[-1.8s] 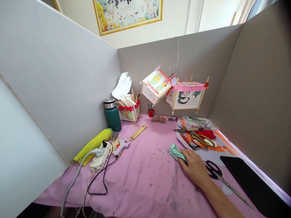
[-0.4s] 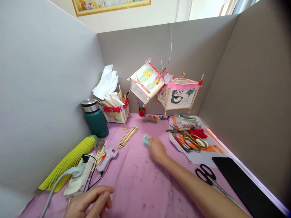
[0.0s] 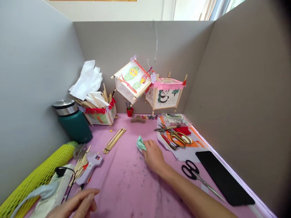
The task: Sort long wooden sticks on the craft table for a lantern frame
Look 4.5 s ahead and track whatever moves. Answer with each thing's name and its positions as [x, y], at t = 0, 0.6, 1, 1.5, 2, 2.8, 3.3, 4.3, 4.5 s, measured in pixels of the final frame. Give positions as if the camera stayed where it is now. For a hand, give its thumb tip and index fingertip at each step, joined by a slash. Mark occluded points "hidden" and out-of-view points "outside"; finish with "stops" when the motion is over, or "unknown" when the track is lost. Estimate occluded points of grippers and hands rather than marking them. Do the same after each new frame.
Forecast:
mint green wiping cloth: [141, 144] [111, 217] [143, 147] [146, 141] [174, 134] stops
yellow foam net sleeve: [36, 177] [36, 177] [36, 177] [36, 177] [36, 177] [67, 151] [20, 171] [126, 203] [126, 207]
cut green gourd piece: [72, 146] [72, 146] [72, 146] [72, 146] [72, 146] [72, 147] [26, 135] [96, 207] [97, 212]
right hand: [137, 160]/[135, 159] [133, 191]/[129, 192] [145, 153]/[147, 139] [156, 145]/[150, 140] [147, 150]/[145, 145] [137, 170]/[133, 173] [136, 170]/[133, 173] [138, 209]/[117, 184] [136, 214]/[116, 189]

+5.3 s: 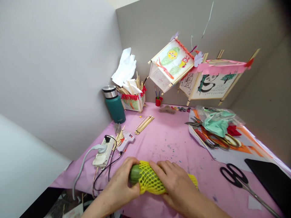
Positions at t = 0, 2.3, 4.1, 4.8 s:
yellow foam net sleeve: [157, 179] [99, 133] stops
cut green gourd piece: [135, 174] [85, 136] [131, 167] [73, 159]
left hand: [133, 185]/[141, 166] [94, 138]/[86, 132] [129, 174]/[132, 155] [81, 156]/[68, 158]
right hand: [165, 188]/[149, 163] [100, 118]/[101, 126] [170, 149]/[165, 151] [169, 152]/[165, 153]

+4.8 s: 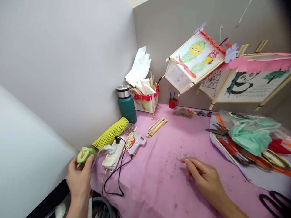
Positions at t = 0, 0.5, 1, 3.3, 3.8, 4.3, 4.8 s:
cut green gourd piece: [86, 156] [97, 155] [97, 155] hidden hidden hidden hidden
single wooden stick: hidden hidden hidden [249, 163] [232, 148] [204, 148] [189, 143]
left hand: [94, 154]/[82, 154] [102, 156]/[93, 152] [102, 158]/[94, 151] [203, 143]/[204, 151] [201, 148]/[200, 154] [198, 147]/[197, 148] [192, 138]/[193, 141]
right hand: [187, 163]/[181, 164] [186, 162]/[181, 164] [185, 162]/[180, 165] [206, 152]/[198, 147] [249, 165]/[237, 161] [222, 164]/[218, 166] [218, 155]/[215, 156]

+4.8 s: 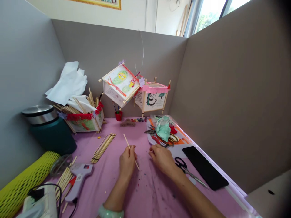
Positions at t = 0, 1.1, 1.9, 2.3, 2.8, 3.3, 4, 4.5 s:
single wooden stick: [131, 151] [113, 176] hidden hidden [125, 156] [125, 160] [129, 149] [154, 137]
left hand: [133, 146]/[136, 148] [105, 192]/[106, 194] unknown
right hand: [150, 152]/[150, 152] [193, 182]/[193, 188] unknown

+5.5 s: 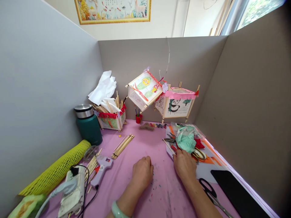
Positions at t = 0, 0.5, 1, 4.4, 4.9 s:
right hand: [175, 154]/[176, 155] [182, 160]/[181, 163] [164, 156]/[164, 157] [97, 108]/[98, 105] [96, 103]/[99, 104]

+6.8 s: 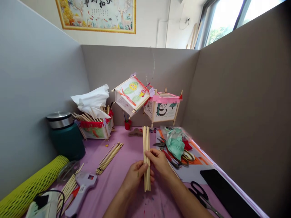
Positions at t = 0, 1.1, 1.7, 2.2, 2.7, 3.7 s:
bunch of long wooden sticks: [147, 159] [137, 154] [138, 154] [142, 158] [141, 162] [151, 169]
left hand: [151, 163]/[151, 166] [141, 162]/[140, 164] [142, 159]/[142, 162] [146, 164]/[146, 165] [145, 165]/[146, 167] [151, 169]/[153, 180]
right hand: [145, 152]/[147, 158] [136, 173]/[132, 170] outside unknown

